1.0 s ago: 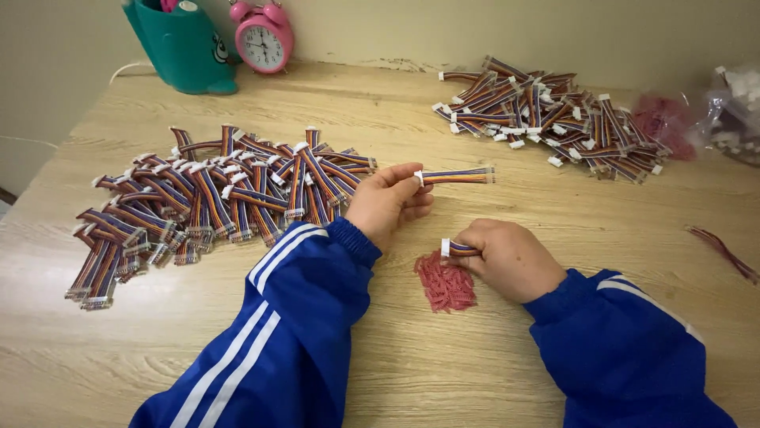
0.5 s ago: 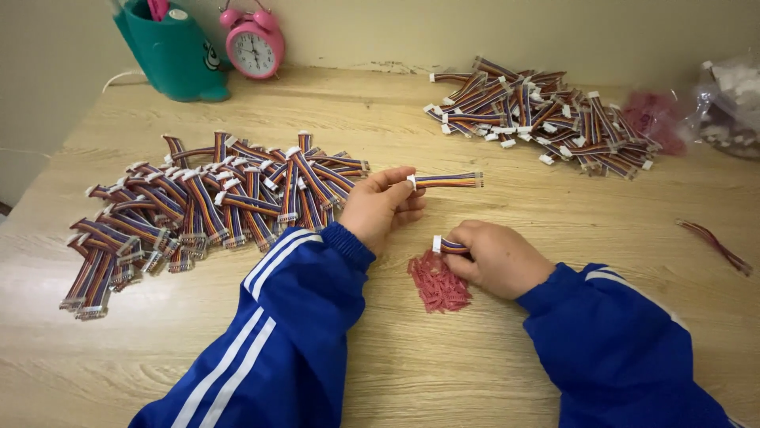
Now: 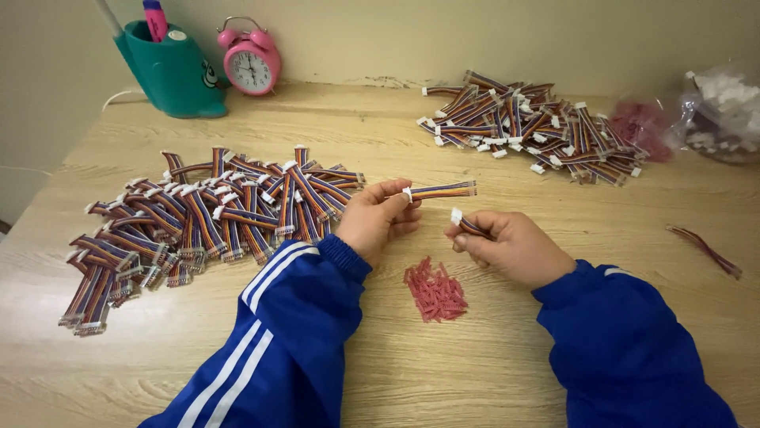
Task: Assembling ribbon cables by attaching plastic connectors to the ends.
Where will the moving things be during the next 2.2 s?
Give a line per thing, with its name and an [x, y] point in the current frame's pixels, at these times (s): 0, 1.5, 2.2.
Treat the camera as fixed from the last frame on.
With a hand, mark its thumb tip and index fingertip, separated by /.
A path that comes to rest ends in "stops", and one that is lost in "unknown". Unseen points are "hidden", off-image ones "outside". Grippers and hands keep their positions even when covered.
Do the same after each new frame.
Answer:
multicolored ribbon cable with white connector: [441, 190] [450, 220] [450, 220]
left hand: [407, 197]/[408, 184] [447, 212]/[442, 203] [448, 215]/[443, 205]
right hand: [459, 243]/[451, 236] [456, 227]/[460, 218] [454, 226]/[459, 218]

